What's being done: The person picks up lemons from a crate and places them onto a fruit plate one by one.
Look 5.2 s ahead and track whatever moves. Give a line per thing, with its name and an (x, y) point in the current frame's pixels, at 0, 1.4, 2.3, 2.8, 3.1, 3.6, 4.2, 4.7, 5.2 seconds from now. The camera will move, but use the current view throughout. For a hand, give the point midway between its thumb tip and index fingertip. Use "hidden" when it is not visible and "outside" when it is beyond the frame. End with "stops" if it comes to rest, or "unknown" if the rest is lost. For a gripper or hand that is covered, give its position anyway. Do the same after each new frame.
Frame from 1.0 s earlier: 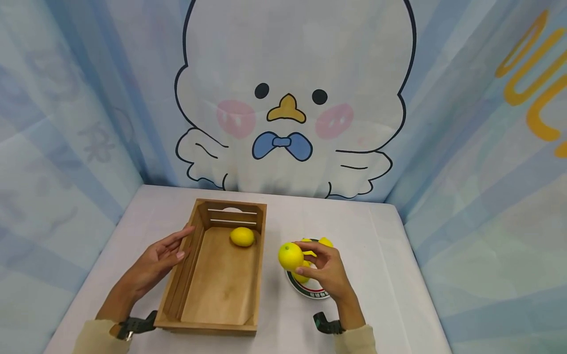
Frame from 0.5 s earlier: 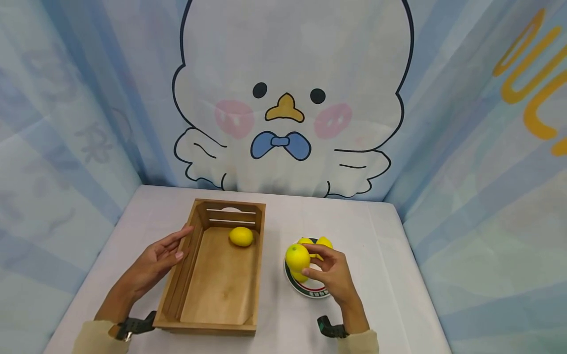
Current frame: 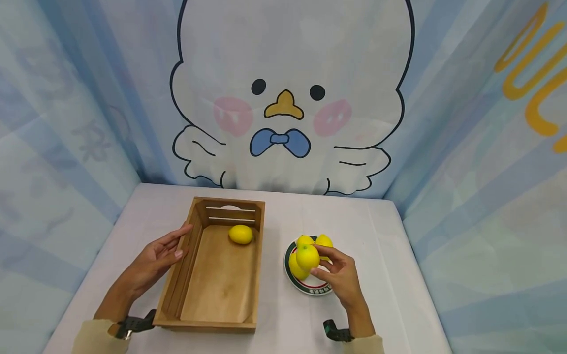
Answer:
yellow lemon: (307, 258) (323, 267) (321, 267) stops
right hand: (314, 257) (326, 265) (324, 265) (323, 263) (323, 263) (328, 261) (329, 250) (322, 239) (308, 229)

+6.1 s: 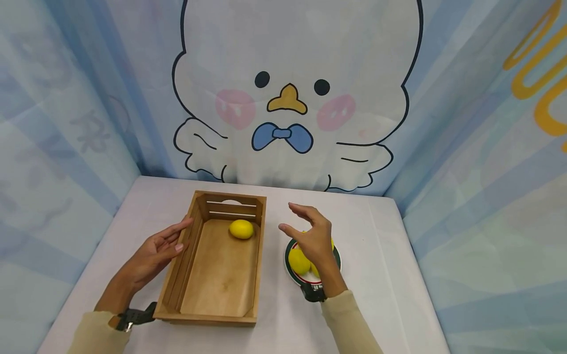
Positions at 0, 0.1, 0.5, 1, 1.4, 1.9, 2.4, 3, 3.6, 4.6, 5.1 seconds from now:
right hand: (286, 214) (284, 213) (278, 210) (272, 207) (265, 205) (254, 207) (242, 214) (233, 222) (232, 225) stops

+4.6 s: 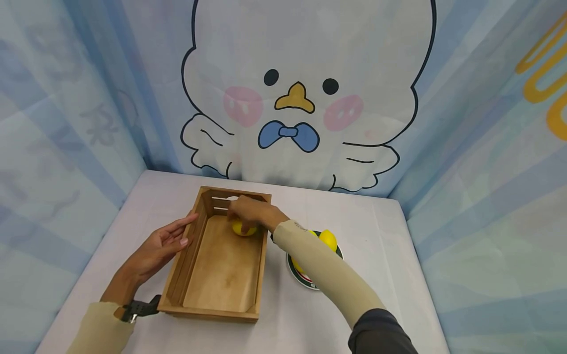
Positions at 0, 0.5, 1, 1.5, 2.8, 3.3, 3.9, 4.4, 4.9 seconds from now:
yellow lemon: (244, 226) (243, 227) (243, 229) (241, 230) (222, 244) (219, 249) (218, 249) (220, 246) (225, 240)
right hand: (238, 225) (239, 225) (239, 227) (242, 227) (223, 241) (220, 245) (220, 245) (223, 241) (230, 235)

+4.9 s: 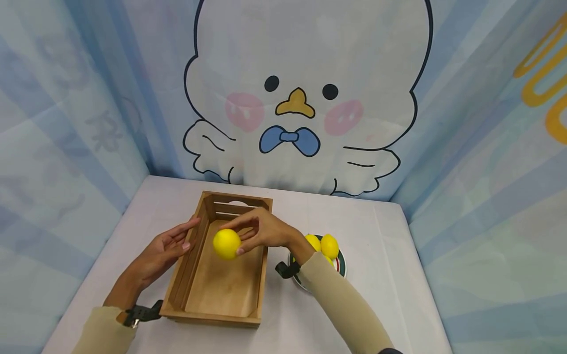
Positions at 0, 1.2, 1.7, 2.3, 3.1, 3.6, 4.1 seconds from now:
yellow lemon: (227, 244) (265, 228) (290, 224) (316, 226) (320, 246) stops
right hand: (231, 239) (270, 225) (295, 220) (322, 223) (323, 242) stops

